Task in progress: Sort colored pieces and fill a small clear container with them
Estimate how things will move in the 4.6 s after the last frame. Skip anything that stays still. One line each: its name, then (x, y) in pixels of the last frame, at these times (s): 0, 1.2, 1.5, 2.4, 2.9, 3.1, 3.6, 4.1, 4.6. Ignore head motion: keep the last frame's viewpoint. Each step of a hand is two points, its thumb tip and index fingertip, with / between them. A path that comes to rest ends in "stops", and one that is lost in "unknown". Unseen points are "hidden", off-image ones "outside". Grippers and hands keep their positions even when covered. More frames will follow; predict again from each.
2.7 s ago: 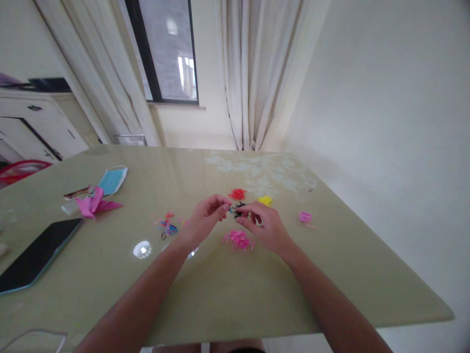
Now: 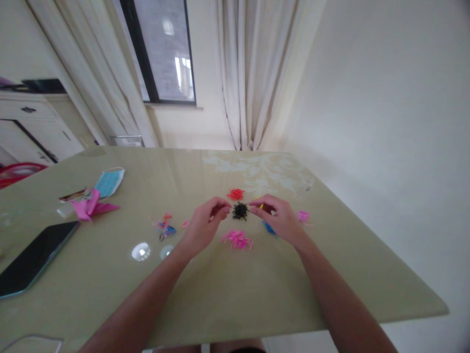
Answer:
pink rubber band: (249, 207) (239, 214) (240, 213) (231, 230) hidden hidden hidden hidden hidden
pink rubber band: (186, 224) (186, 224) (186, 224) (202, 212) (208, 207) (210, 204) (232, 213) (238, 209) (237, 215)
left hand: (227, 208)/(229, 210) (237, 215)/(238, 214) (238, 215)/(238, 212) (190, 215)/(197, 217) (204, 207)/(211, 208) (212, 204)/(215, 205) (233, 213)/(233, 211) (205, 208)/(211, 208) (236, 216)/(237, 212)
right hand: (251, 208)/(250, 207) (239, 215)/(238, 215) (243, 215)/(241, 214) (235, 229)/(230, 231) (238, 228)/(229, 232) (236, 223)/(229, 224) (231, 218)/(229, 214) (240, 210)/(237, 208) (239, 214)/(236, 213)

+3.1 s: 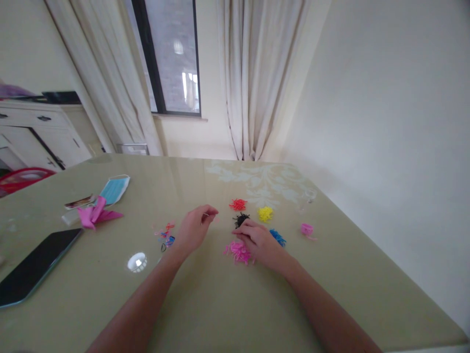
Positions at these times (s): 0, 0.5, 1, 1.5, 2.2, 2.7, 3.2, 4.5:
pink rubber band: (213, 215) (236, 225) (242, 220) (242, 226) (240, 225) (237, 243) hidden hidden
pink rubber band: hidden hidden hidden (198, 222) (198, 222) (215, 222) (234, 222) (240, 224)
left hand: (214, 215)/(218, 215) (236, 224)/(235, 223) (208, 218)/(214, 218) (238, 227)/(240, 223) (235, 221)/(237, 222) (193, 222)/(197, 225) (231, 223)/(233, 224) (237, 223)/(238, 227)
right hand: (238, 234)/(231, 235) (234, 229)/(231, 225) (243, 221)/(240, 220) (242, 226)/(239, 225) (242, 224)/(239, 226) (239, 242)/(236, 245) (237, 233)/(237, 230) (246, 222)/(243, 227)

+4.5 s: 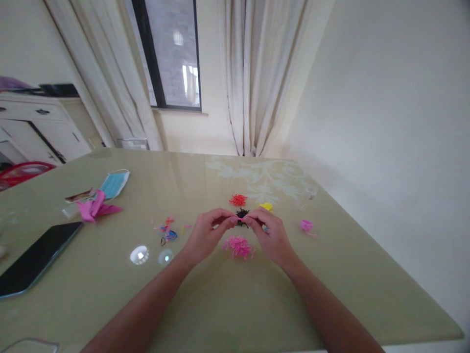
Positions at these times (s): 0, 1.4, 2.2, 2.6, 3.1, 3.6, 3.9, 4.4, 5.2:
pink rubber band: (239, 220) (240, 232) (241, 223) (243, 221) (243, 219) (244, 218) (239, 235) hidden hidden
yellow rubber band: hidden (183, 230) (183, 230) (183, 230) (183, 230) (201, 225) (213, 222) (231, 217) (242, 221)
left hand: (236, 219)/(237, 222) (215, 217)/(227, 215) (240, 224)/(239, 223) (241, 223)/(241, 220) (241, 222)/(241, 224) (209, 221)/(211, 222) (182, 223)/(184, 228) (230, 219)/(231, 219) (240, 222)/(239, 221)
right hand: (245, 217)/(242, 223) (241, 232)/(240, 234) (241, 224)/(239, 225) (247, 218)/(244, 220) (245, 220)/(242, 218) (246, 218)/(245, 220) (239, 233)/(238, 236) (240, 226)/(235, 223) (244, 219)/(243, 221)

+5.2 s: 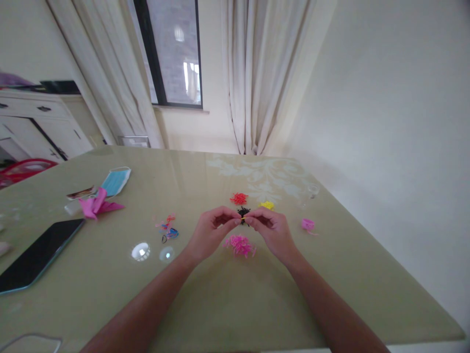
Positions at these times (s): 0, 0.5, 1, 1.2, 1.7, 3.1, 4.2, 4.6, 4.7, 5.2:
yellow rubber band: (243, 220) (260, 212) (273, 201) (270, 205) hidden hidden hidden hidden hidden hidden
pink rubber band: hidden hidden hidden hidden (195, 204) (241, 218) (242, 219) (238, 234) (236, 235) hidden
left hand: (241, 221)/(240, 220) (233, 211)/(234, 216) (172, 216)/(176, 218) (170, 213)/(174, 216) (196, 202)/(197, 205) (241, 220)/(242, 217) (238, 215)/(238, 221) (219, 214)/(224, 208) (216, 216)/(224, 209) (212, 214)/(214, 217)
right hand: (245, 218)/(244, 219) (262, 211)/(260, 217) (272, 197)/(270, 200) (271, 200)/(268, 203) (272, 202)/(269, 203) (244, 220)/(237, 219) (247, 219)/(243, 222) (241, 236)/(237, 236) (239, 238)/(236, 239) (241, 231)/(240, 232)

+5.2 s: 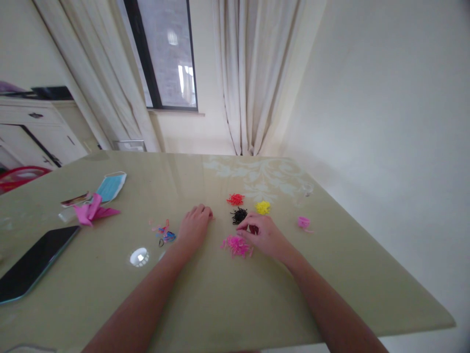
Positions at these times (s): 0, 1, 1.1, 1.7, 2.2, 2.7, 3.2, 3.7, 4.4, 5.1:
red rubber band: (213, 217) (237, 219) (238, 219) (239, 220) (246, 213) (240, 197) hidden hidden hidden hidden
red rubber band: hidden (168, 222) (168, 222) (168, 222) (187, 218) (207, 214) (227, 210) stops
left hand: (209, 216)/(211, 219) (234, 219)/(237, 219) (235, 219)/(238, 220) (235, 220)/(236, 220) (197, 211)/(201, 213) (173, 217)/(177, 218) (222, 212)/(224, 213) (227, 216)/(228, 215) (227, 214)/(228, 215) (223, 210)/(227, 212)
right hand: (238, 231)/(237, 232) (238, 223)/(238, 220) (239, 221)/(238, 221) (243, 219)/(242, 225) (245, 214)/(243, 215) (241, 196)/(238, 198) (233, 213)/(233, 209) stops

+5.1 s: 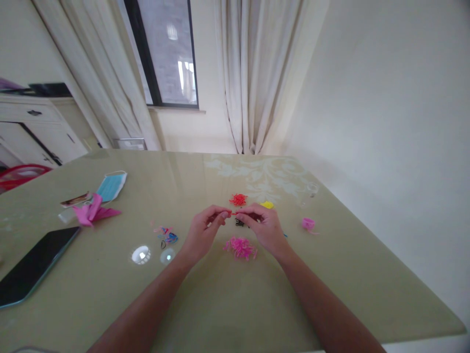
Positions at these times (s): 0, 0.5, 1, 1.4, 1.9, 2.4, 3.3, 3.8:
red rubber band: (234, 214) (241, 206) (240, 195) hidden hidden hidden hidden hidden
left hand: (227, 212)/(230, 213) (180, 228)/(186, 234) (187, 223)/(191, 228) (184, 221)/(190, 223) (227, 219)/(227, 218) (227, 217)/(232, 215) stops
right hand: (237, 214)/(235, 214) (243, 205)/(241, 205) (243, 196)/(241, 197) (251, 204)/(247, 205) (234, 214)/(232, 213) (230, 216)/(229, 219) (235, 215)/(232, 218) (235, 214)/(234, 220)

